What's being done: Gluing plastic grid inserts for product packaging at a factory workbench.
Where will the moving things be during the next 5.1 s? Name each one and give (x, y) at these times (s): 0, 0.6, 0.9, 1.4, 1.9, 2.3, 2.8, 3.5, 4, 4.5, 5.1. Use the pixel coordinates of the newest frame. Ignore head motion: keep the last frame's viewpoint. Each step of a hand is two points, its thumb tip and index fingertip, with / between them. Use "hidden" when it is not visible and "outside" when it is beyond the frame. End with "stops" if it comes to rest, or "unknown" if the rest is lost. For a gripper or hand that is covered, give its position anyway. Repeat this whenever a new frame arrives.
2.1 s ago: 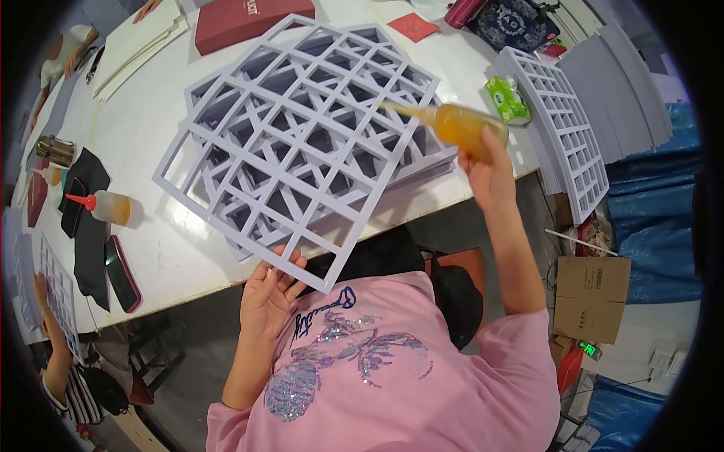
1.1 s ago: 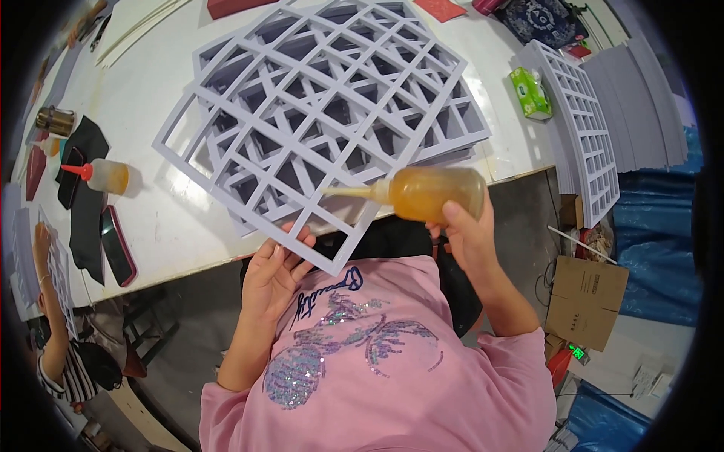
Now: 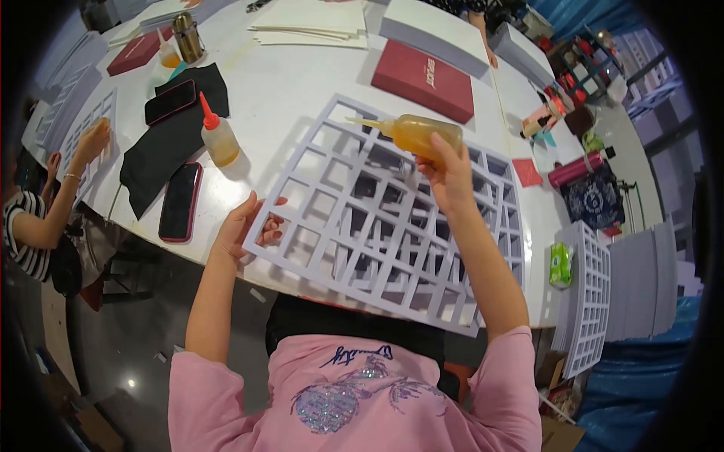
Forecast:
amber glue squeeze bottle with yellow nozzle: (421, 134) (384, 123) (357, 177) (371, 186) (443, 130) (404, 181) (400, 223) (471, 185) (410, 282) (513, 208) (494, 250)
pale lavender grid insert: (379, 206) (368, 208) (361, 214) (361, 217) (363, 201) (360, 201) (364, 204) (364, 197) (368, 197) stops
left hand: (251, 191)/(281, 202) (243, 188)/(275, 202) (243, 185)/(276, 202) (230, 186)/(266, 188) (222, 177)/(254, 171) (222, 179)/(253, 172) (218, 184)/(247, 173) (231, 189)/(244, 177) (232, 189)/(247, 175) (230, 190)/(243, 175) (229, 192)/(240, 176)
right hand: (437, 137)/(441, 135) (395, 121)/(406, 121) (371, 175)/(378, 165) (396, 179)/(384, 180) (452, 128)/(457, 133) (415, 183)/(425, 175) (423, 220)/(416, 207) (486, 187)/(489, 185) (427, 294)/(439, 260) (526, 214)/(524, 211) (506, 257)/(509, 245)

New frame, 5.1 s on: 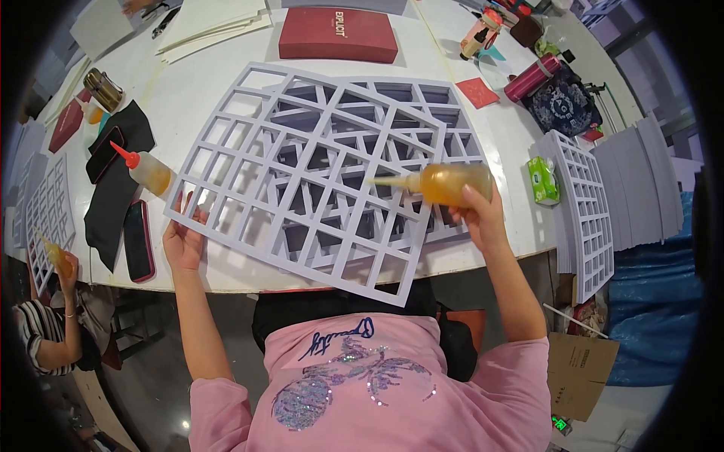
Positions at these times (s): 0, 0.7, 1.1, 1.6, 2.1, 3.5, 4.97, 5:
amber glue squeeze bottle with yellow nozzle: (450, 184) (411, 216) (363, 219) (499, 174) (498, 177) (483, 190) (478, 176) (477, 176)
pale lavender grid insert: (311, 172) (307, 171) (306, 168) (303, 172) (294, 175) (289, 60) outside outside
left hand: (175, 214)/(181, 195) (195, 239)/(199, 215) (199, 232)/(201, 214) (173, 218)/(181, 201) (171, 220)/(179, 200) (177, 129)/(176, 107) (237, 192)/(228, 178) (237, 192)/(228, 178)
right hand: (466, 188)/(468, 174) (435, 225)/(428, 201) (378, 237)/(395, 189) (512, 181)/(515, 173) (512, 181)/(514, 174) (505, 204)/(482, 181) (504, 192)/(476, 171) (504, 192)/(476, 171)

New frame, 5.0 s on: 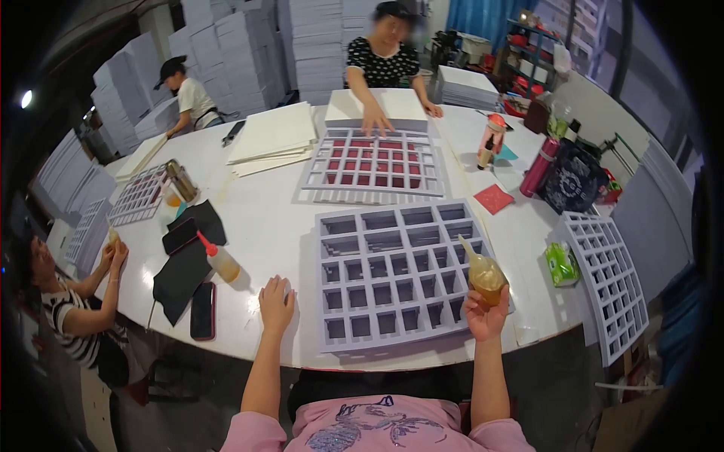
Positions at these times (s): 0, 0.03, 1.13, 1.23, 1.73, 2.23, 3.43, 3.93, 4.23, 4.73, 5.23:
amber glue squeeze bottle with yellow nozzle: (485, 277) (485, 277) (490, 264) (492, 265) (489, 263) (490, 263) (485, 277) (486, 281) (502, 246) (448, 211) (436, 205)
pale lavender grid insert: (398, 271) (398, 271) (398, 271) (398, 271) (398, 271) (398, 271) (398, 271) (391, 272) (393, 297) stops
left hand: (291, 294)/(285, 282) (291, 294)/(285, 282) (307, 311)/(297, 298) (308, 314)/(298, 301) (301, 309)/(295, 296) (309, 316)/(303, 305) (287, 305)/(291, 299) (321, 312)/(313, 293) (375, 373)/(387, 373) (381, 390)/(391, 386) (374, 388)/(384, 382)
right hand: (508, 286)/(484, 273) (509, 286)/(484, 273) (507, 276)/(485, 261) (508, 278)/(486, 262) (510, 280)/(485, 259) (511, 270)/(485, 257) (507, 286)/(482, 273) (513, 292)/(491, 277) (517, 256)/(518, 238) (451, 213)/(468, 204) (436, 204)/(453, 201)

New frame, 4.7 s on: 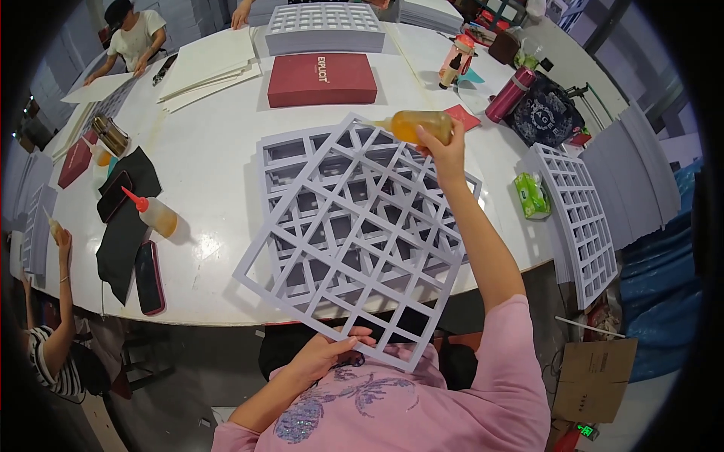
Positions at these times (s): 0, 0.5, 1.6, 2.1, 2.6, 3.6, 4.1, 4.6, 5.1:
amber glue squeeze bottle with yellow nozzle: (417, 127) (401, 120) (301, 264) (462, 151) (447, 173) (392, 259) (469, 166) (448, 210) (394, 307)
pale lavender grid insert: (360, 232) (357, 232) (356, 229) (355, 222) (353, 224) (347, 217) (330, 206) (326, 211) (330, 214)
left hand: (356, 339)/(366, 331) (349, 337)/(357, 327) (352, 339)/(360, 326) (339, 333)/(349, 321) (346, 337)/(352, 320) (331, 332)/(335, 313) (309, 324)/(313, 302) (318, 334)/(323, 313) (326, 336)/(331, 314)
right hand: (422, 129)/(440, 121) (402, 119)/(420, 117) (319, 258)/(321, 238) (472, 150)/(480, 152) (457, 173)/(466, 172) (417, 261)/(411, 242) (479, 166)/(487, 166) (461, 212)/(467, 204) (411, 313)/(417, 283)

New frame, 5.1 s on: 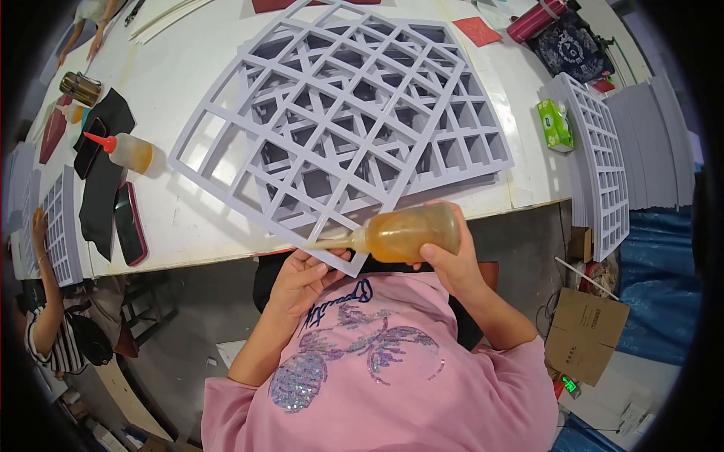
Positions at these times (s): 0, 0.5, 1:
amber glue squeeze bottle with yellow nozzle: (405, 234) (521, 112) (479, 171)
left hand: (324, 268)/(329, 241) (270, 248)/(284, 231) (274, 258)/(280, 234)
right hand: (426, 243)/(433, 205) (534, 117)/(534, 119) (497, 176)/(498, 165)

